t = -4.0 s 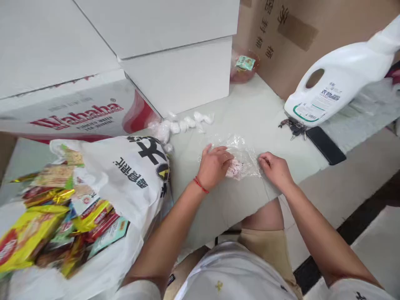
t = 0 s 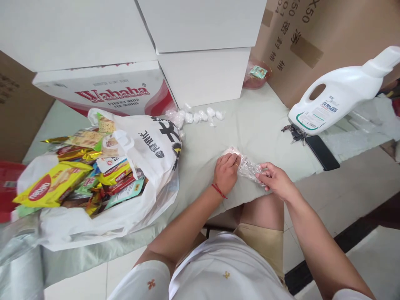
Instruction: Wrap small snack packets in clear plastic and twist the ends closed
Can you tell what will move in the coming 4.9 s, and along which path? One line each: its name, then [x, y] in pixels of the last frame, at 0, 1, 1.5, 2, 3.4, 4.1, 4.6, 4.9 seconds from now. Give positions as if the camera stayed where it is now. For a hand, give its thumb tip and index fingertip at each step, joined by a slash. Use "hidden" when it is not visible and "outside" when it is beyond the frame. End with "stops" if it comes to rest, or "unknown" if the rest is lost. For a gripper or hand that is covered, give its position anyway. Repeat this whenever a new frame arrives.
pink snack packet: [246, 167] [237, 161] [241, 159] [237, 160] [231, 149] [274, 73] [255, 70] [255, 70]
clear plastic wrap sheet: [246, 167] [237, 159] [241, 158] [236, 159] [231, 152] [272, 75] [254, 70] [254, 70]
left hand: [237, 163]/[242, 158] [234, 155]/[231, 154] [236, 151]/[232, 153] [238, 151]/[234, 154] [234, 151]/[223, 143] [236, 153]/[231, 149] [235, 153]/[236, 153] [230, 158]/[229, 158]
right hand: [254, 174]/[257, 171] [237, 154]/[234, 157] [242, 153]/[241, 149] [241, 150]/[241, 155] [251, 160]/[250, 151] [287, 60]/[274, 76] [255, 135]/[256, 137] [230, 121]/[230, 124]

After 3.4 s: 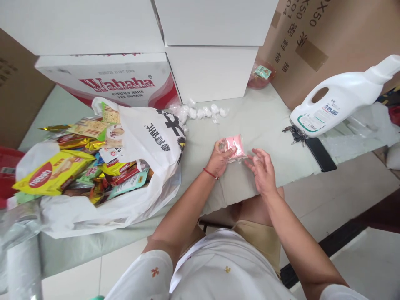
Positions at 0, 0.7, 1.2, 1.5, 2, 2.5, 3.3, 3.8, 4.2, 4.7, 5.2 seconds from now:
pink snack packet: [233, 147] [278, 75] [260, 70] stops
clear plastic wrap sheet: [234, 149] [276, 76] [259, 70] stops
clear plastic wrap sheet: hidden hidden hidden hidden [184, 101] [238, 146] [233, 147] [235, 145] [238, 149] [242, 150] [237, 143]
left hand: [237, 148]/[226, 140] [239, 150]/[234, 146] [237, 151]/[238, 150] [232, 155]/[231, 155] [234, 153]/[233, 151] [241, 149]/[238, 144] [234, 142]/[228, 146] [222, 135]/[219, 141] [217, 134]/[228, 137] [227, 137]/[227, 145] [216, 133]/[234, 149]
right hand: [254, 157]/[253, 149] [292, 62]/[279, 77] [257, 134]/[257, 136] [234, 119]/[233, 122] [190, 103]/[190, 103] [243, 147]/[246, 147] [235, 153]/[240, 144] [268, 149]/[270, 148] [239, 141]/[241, 143] [260, 145]/[261, 145] [254, 155]/[248, 151]

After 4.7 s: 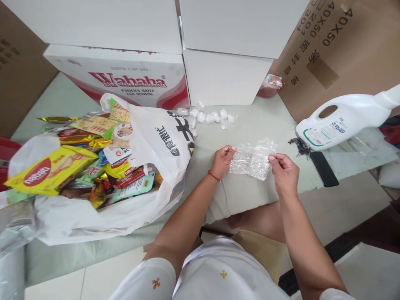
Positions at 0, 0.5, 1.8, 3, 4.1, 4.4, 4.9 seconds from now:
clear plastic wrap sheet: [251, 160] [248, 153] [248, 160] [233, 146] [230, 143] [236, 145] [244, 153]
left hand: [237, 146]/[236, 153] [228, 141]/[244, 158] [238, 159]/[234, 162] [219, 141]/[223, 143] [219, 139]/[222, 141] [224, 145]/[224, 145] [223, 150]/[229, 142]
right hand: [271, 157]/[271, 157] [265, 167]/[259, 162] [280, 161]/[272, 162] [245, 170]/[243, 169] [242, 173]/[239, 167] [262, 159]/[251, 157] [255, 169]/[237, 169]

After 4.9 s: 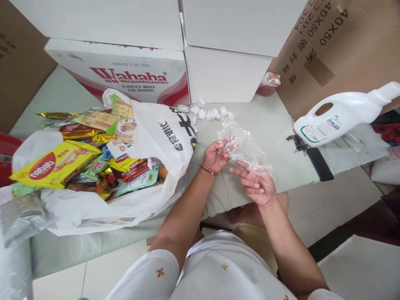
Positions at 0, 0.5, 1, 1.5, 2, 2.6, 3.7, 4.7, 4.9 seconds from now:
clear plastic wrap sheet: [244, 148] [249, 161] [250, 157] [252, 152] [237, 145] [245, 150] [240, 133] [235, 129] [232, 127]
left hand: [224, 145]/[229, 138] [223, 150]/[232, 141] [224, 151]/[232, 143] [227, 142]/[222, 146] [236, 152]/[231, 156] [220, 143]/[211, 145] [216, 135]/[212, 137] stops
right hand: [255, 163]/[238, 163] [256, 172]/[254, 166] [263, 172]/[253, 163] [283, 175]/[283, 174] [247, 154]/[247, 156] [259, 136]/[258, 140] [258, 153]/[274, 135] [239, 111]/[237, 109] [249, 125]/[248, 127]

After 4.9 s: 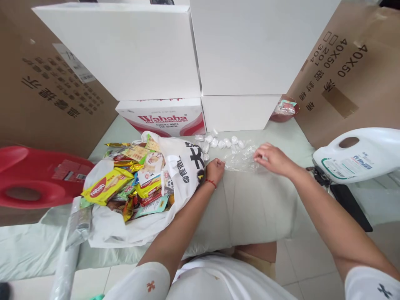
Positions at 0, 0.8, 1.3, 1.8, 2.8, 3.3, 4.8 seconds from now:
clear plastic wrap sheet: [240, 157] [245, 163] [256, 187] [261, 187] [245, 191] [247, 186] [243, 187]
white and orange snack packet: [151, 168] [151, 168] [151, 168] [151, 168] [151, 168] [151, 168] [142, 178]
left hand: [224, 162]/[223, 166] [224, 162]/[222, 166] [230, 165]/[226, 154] [243, 176]/[245, 179] [227, 187]/[220, 172] [231, 189]/[222, 173] [230, 189]/[225, 173]
right hand: [256, 159]/[255, 160] [254, 182]/[256, 187] [229, 209]/[225, 208] [228, 208]/[222, 199] [275, 191]/[283, 184] [261, 156]/[263, 153] [136, 182]/[134, 172]

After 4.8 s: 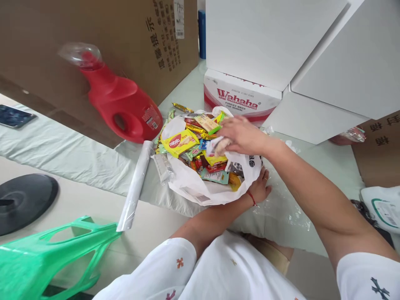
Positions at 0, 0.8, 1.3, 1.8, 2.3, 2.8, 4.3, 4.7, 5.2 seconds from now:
clear plastic wrap sheet: [286, 190] [278, 194] [287, 196] [288, 199] [286, 199] [294, 202] [298, 193] [284, 183] [292, 191]
white and orange snack packet: [218, 147] [282, 179] [280, 183] [279, 185] [278, 181] [288, 190] [295, 195] [286, 187] [285, 187]
left hand: [272, 186]/[268, 170] [267, 178]/[263, 165] [245, 185]/[261, 180] [255, 187]/[260, 190] [254, 188]/[259, 191] [262, 191]/[265, 192] [289, 190]/[294, 192] [281, 183]/[285, 185] [281, 168]/[266, 160]
right hand: [219, 149]/[216, 139] [285, 181]/[290, 176] [270, 212]/[262, 209] [293, 209]/[285, 193] [281, 190]/[286, 179] [271, 227]/[280, 213] [302, 177]/[303, 179] [289, 198]/[288, 199] [284, 202]/[276, 193]

